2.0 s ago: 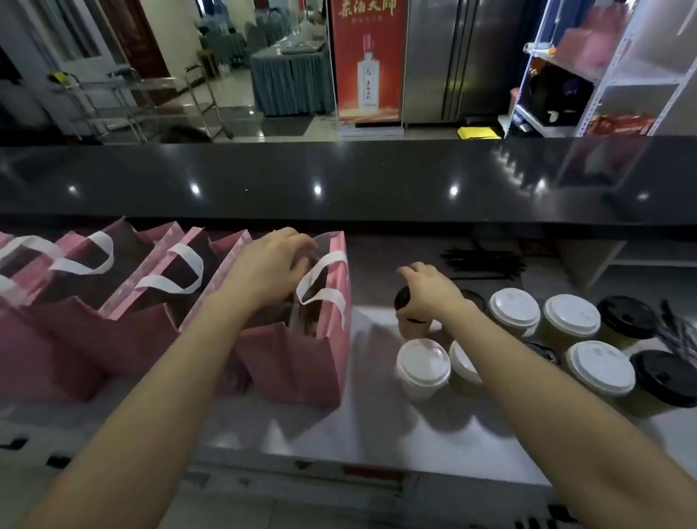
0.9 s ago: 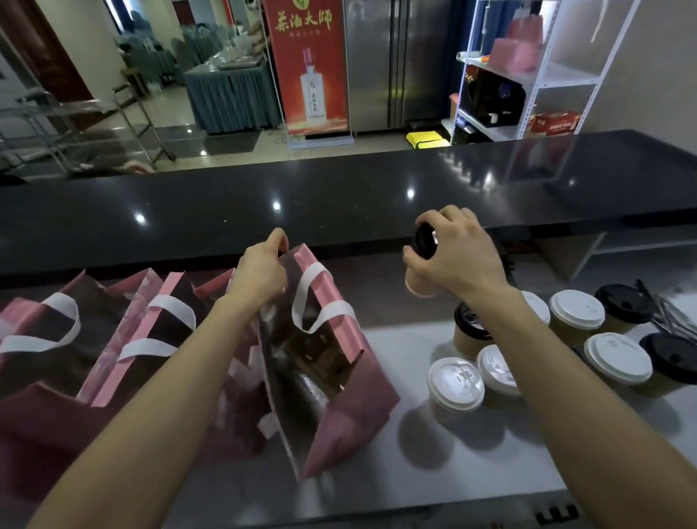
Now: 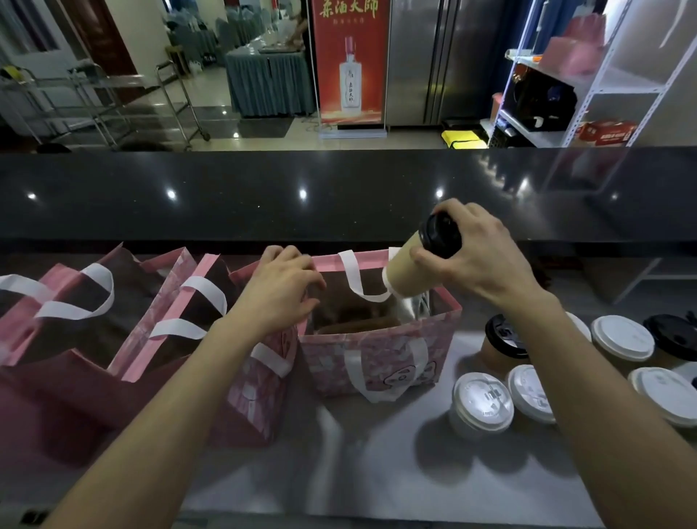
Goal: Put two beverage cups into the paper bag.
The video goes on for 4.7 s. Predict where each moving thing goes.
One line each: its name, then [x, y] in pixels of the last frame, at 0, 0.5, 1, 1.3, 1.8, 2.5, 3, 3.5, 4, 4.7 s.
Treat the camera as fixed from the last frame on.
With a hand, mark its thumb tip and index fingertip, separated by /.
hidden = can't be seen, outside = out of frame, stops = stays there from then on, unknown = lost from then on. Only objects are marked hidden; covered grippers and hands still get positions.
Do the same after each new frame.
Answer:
pink cat-print bag with white handles: [376, 329] [382, 337] [384, 335] [384, 336] [379, 338] [361, 339] [361, 335] [364, 337] [373, 339] [373, 345]
brown paper cup with black lid: [421, 256] [402, 299] [355, 312] [337, 330] [333, 326] hidden hidden hidden [344, 324] [344, 324]
white paper cup with white lid: [479, 407] [479, 407] [479, 407] [479, 407] [479, 407] [469, 400] [485, 348] [415, 256] [383, 305] [380, 330]
left hand: [321, 298]/[324, 286] [330, 329]/[329, 251] [330, 361]/[328, 242] [326, 363]/[320, 240] [329, 338]/[333, 261] [440, 296]/[446, 281] [410, 291]/[414, 273] [356, 331]/[366, 274] [356, 353]/[354, 249] [358, 362]/[358, 255]
right hand: [416, 250]/[433, 222] [395, 323]/[390, 271] [366, 345]/[349, 282] [356, 359]/[329, 296] [345, 350]/[334, 301] [459, 416]/[473, 372] [464, 346]/[477, 310] [400, 235]/[417, 215] [384, 323]/[371, 272] [388, 328]/[372, 300]

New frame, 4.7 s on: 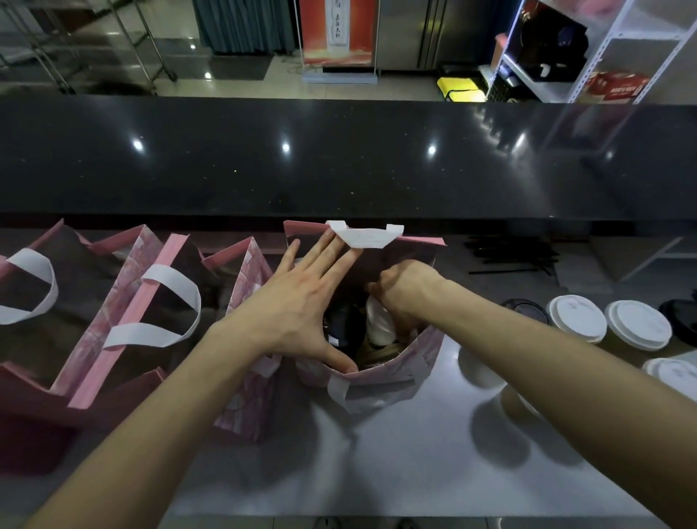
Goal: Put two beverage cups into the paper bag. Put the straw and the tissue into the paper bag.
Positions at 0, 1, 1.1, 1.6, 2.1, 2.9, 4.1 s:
pink cat-print bag with white handles: [368, 325] [356, 319] stops
white paper cup with white lid: [381, 320] [402, 324] hidden hidden hidden hidden hidden
left hand: [361, 368]/[359, 238] [431, 304]/[421, 270] [477, 309]/[470, 265] [690, 349]/[676, 300] outside/[688, 283] outside outside
right hand: [390, 317]/[371, 284] [491, 309]/[495, 258] [550, 324]/[553, 274] outside outside outside outside

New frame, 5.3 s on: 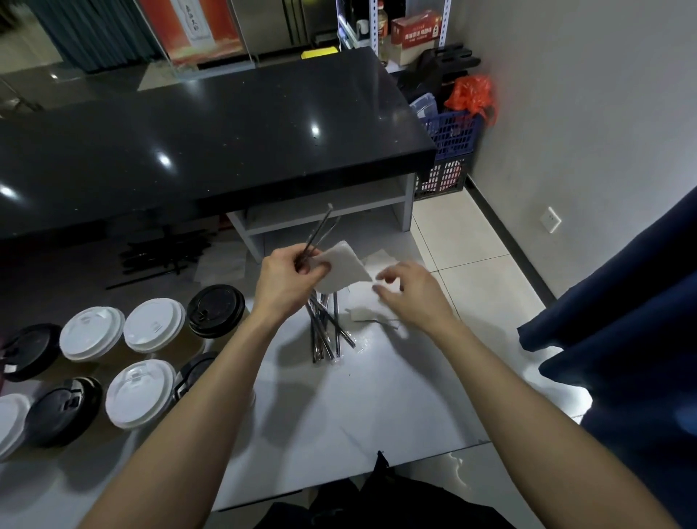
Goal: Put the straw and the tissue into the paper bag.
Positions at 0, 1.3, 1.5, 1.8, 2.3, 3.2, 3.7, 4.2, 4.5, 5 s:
pink cat-print bag with white handles: outside outside outside outside outside outside outside outside outside [4, 362]
wrapped black straws: [314, 242] [308, 241] [323, 246] [326, 252] [287, 214] outside outside outside hidden hidden
white tissue: [341, 267] [363, 255] [344, 246] [333, 241] [293, 213] outside outside outside hidden hidden
left hand: [327, 264]/[322, 264] [301, 248]/[302, 260] [319, 256]/[323, 263] [321, 262]/[326, 256] [259, 252]/[263, 249] outside outside outside outside outside
right hand: [377, 284]/[379, 279] [368, 253]/[368, 252] [342, 244]/[341, 245] [334, 237]/[338, 251] [278, 208]/[285, 222] outside outside outside outside outside

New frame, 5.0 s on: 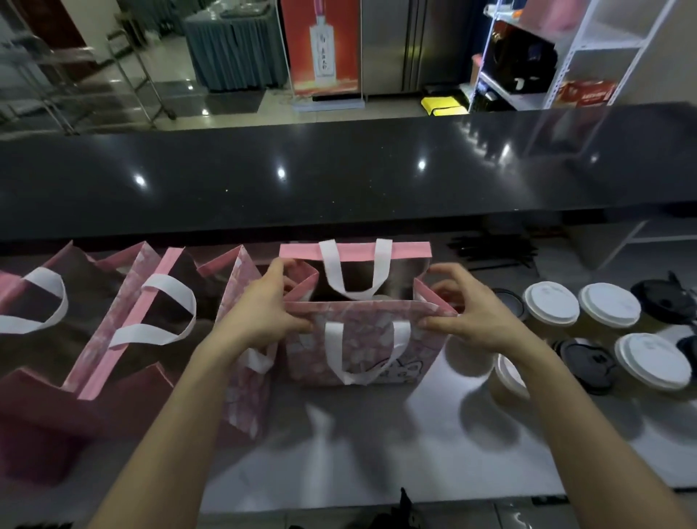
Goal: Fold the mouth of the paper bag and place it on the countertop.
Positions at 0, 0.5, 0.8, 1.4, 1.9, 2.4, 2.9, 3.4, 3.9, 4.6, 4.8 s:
pink cat-print bag with white handles: [362, 322] [374, 325] [367, 323] [366, 323] [364, 321] [370, 317] [374, 312] [373, 311] [373, 312] [374, 316] [374, 320]
left hand: [310, 327]/[298, 269] [337, 340]/[324, 293] [329, 319]/[311, 278] [315, 280]/[336, 261] [351, 242]/[344, 238] [314, 300]/[319, 227] [320, 275]/[318, 256] [314, 276]/[312, 262] [326, 276]/[332, 258] [349, 270]/[358, 256] [371, 281]/[373, 273]
right hand: [418, 331]/[425, 270] [454, 331]/[437, 288] [437, 306]/[439, 276] [424, 301]/[425, 257] [420, 296]/[417, 257] [424, 284]/[420, 260] [433, 278]/[424, 250] [431, 271]/[425, 249] [414, 276]/[419, 253] [418, 284]/[424, 272] [414, 281]/[420, 276]

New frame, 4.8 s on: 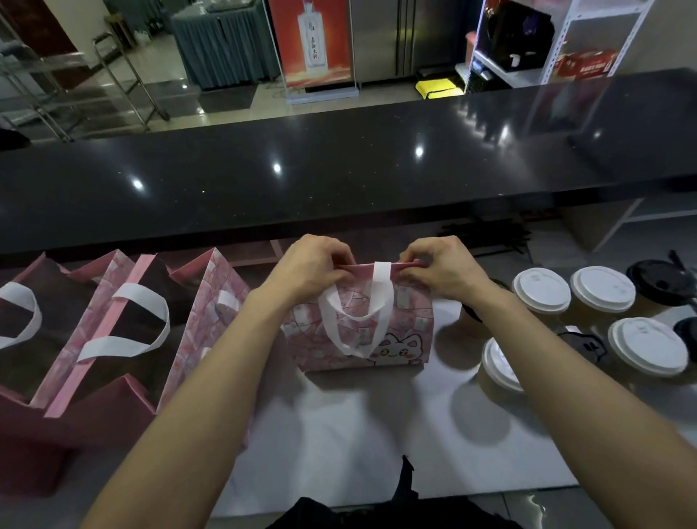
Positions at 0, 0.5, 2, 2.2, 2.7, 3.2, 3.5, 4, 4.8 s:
pink cat-print bag with white handles: [362, 316] [352, 318] [343, 317] [346, 319] [355, 329] [350, 325] [349, 323] [458, 216] [661, 83]
left hand: [351, 277]/[353, 269] [414, 265]/[407, 242] [281, 278]/[287, 273] [281, 263]/[293, 260] [302, 276]/[296, 258] [346, 434]/[311, 338] [346, 440]/[307, 346] [446, 361]/[417, 233] [686, 158]/[683, 63]
right hand: [396, 275]/[402, 270] [408, 341]/[426, 294] [391, 276]/[392, 274] [389, 287]/[399, 284] [380, 374]/[390, 321] [370, 427]/[394, 323] [375, 431]/[396, 325] [493, 366]/[558, 223] outside

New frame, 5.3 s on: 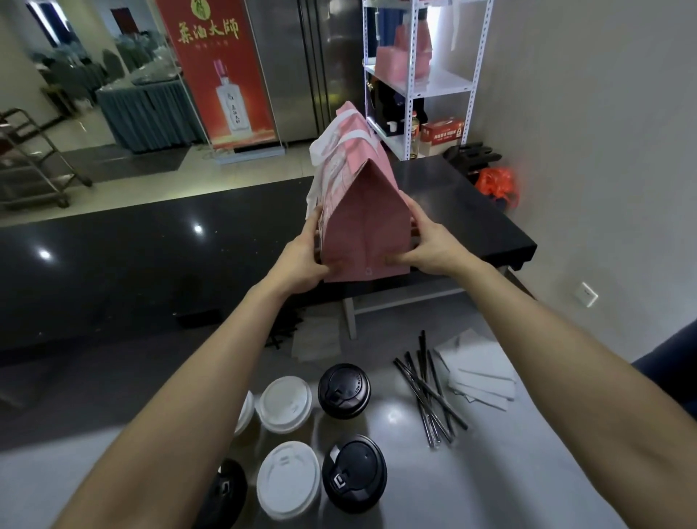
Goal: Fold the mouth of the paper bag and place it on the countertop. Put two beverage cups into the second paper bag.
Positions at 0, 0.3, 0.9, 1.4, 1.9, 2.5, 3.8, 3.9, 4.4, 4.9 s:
pink cat-print bag with white handles: outside outside outside outside outside outside [107, 424] [101, 425] [74, 449] [76, 455]
brown paper cup with black lid: [181, 430] [181, 430] [181, 430] [181, 430] [181, 430] [181, 430] [1, 357] outside outside outside
left hand: [336, 267]/[319, 199] [346, 262]/[319, 196] [274, 347]/[264, 309] [33, 486]/[24, 440] outside outside outside outside outside outside
right hand: [381, 261]/[398, 189] [382, 256]/[401, 190] [362, 344]/[366, 304] [115, 447]/[131, 396] outside outside outside outside outside outside

